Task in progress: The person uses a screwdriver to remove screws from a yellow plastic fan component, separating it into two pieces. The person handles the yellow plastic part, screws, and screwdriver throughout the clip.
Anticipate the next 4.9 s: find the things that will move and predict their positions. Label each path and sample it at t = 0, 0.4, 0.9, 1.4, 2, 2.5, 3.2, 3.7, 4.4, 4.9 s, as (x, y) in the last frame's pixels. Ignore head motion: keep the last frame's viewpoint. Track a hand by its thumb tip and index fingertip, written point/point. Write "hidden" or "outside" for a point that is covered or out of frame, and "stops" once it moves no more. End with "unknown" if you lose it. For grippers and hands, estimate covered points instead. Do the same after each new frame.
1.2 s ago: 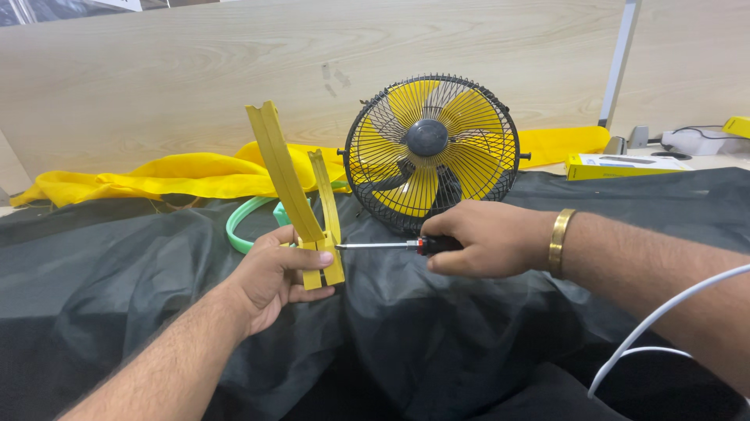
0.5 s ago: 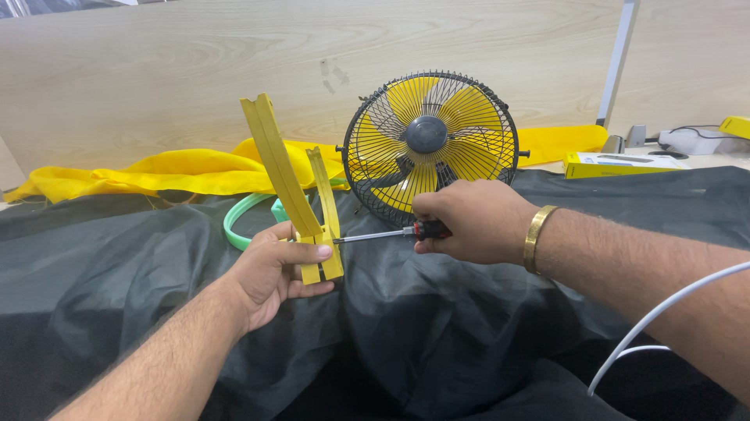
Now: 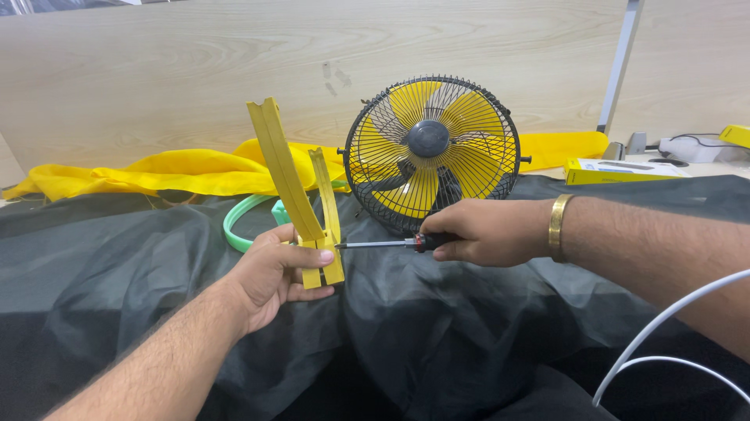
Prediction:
black and red handled screwdriver: (418, 243) (422, 235) (420, 241) (420, 232) (415, 235) (429, 226) (345, 241) (364, 226) (374, 222) (384, 218)
curved yellow plastic bracket: (300, 205) (308, 204) (304, 203) (301, 202) (293, 202) (306, 201) (323, 199) (370, 201) (386, 206) (376, 225)
yellow clamp half with knob: (309, 265) (313, 266) (311, 266) (311, 265) (307, 261) (313, 264) (321, 263) (314, 257) (299, 252) (314, 241)
yellow clamp half with screws: (333, 263) (335, 264) (333, 263) (334, 263) (331, 257) (335, 260) (341, 261) (354, 255) (361, 251) (364, 256)
left hand: (329, 255)/(331, 239) (334, 257)/(332, 241) (331, 254)/(328, 239) (332, 254)/(330, 240) (326, 250)/(331, 236) (334, 256)/(324, 241) (328, 258)/(326, 243) (316, 248)/(319, 237) (277, 240)/(301, 230) (327, 248)/(307, 213)
right hand: (435, 261)/(432, 249) (436, 262)/(453, 240) (446, 261)/(428, 244) (437, 253)/(453, 234) (428, 249)/(435, 247) (439, 243)/(448, 225) (335, 288)/(336, 247) (352, 275)/(356, 249) (356, 264)/(364, 246) (365, 261)/(368, 252)

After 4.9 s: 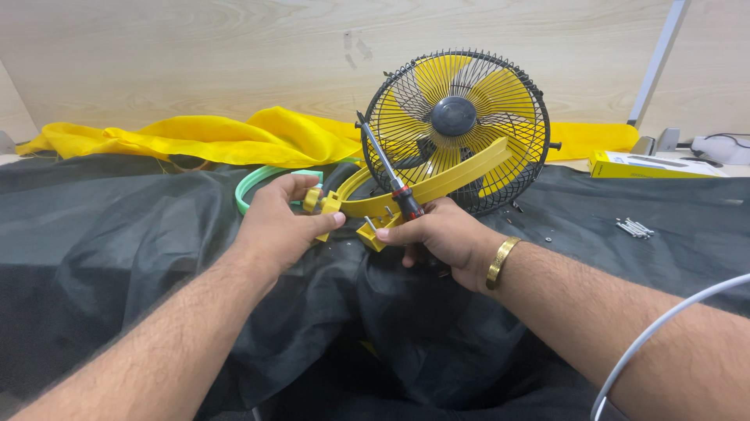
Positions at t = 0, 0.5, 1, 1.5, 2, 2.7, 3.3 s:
black and red handled screwdriver: (401, 192) (409, 191) (417, 185) (431, 185) (456, 190) (467, 190) (473, 196)
curved yellow plastic bracket: (393, 199) (393, 201) (395, 200) (397, 198) (379, 224) stops
yellow clamp half with knob: (327, 212) (342, 228) (324, 215) (304, 212) (296, 217) (333, 221) (331, 219)
yellow clamp half with screws: (377, 230) (381, 231) (390, 231) (410, 235) (422, 242) (431, 238) (418, 230)
left hand: (340, 219)/(321, 183) (343, 222)/(339, 196) (315, 205)/(321, 192) (285, 202)/(302, 189) (278, 205)/(288, 199) (323, 218)/(317, 215) (329, 235)/(308, 231)
right hand: (379, 234)/(381, 226) (388, 234)/(387, 226) (405, 225)/(400, 228) (425, 219)/(404, 225) (432, 222)/(415, 229) (447, 222)/(427, 227) (433, 222)/(423, 216)

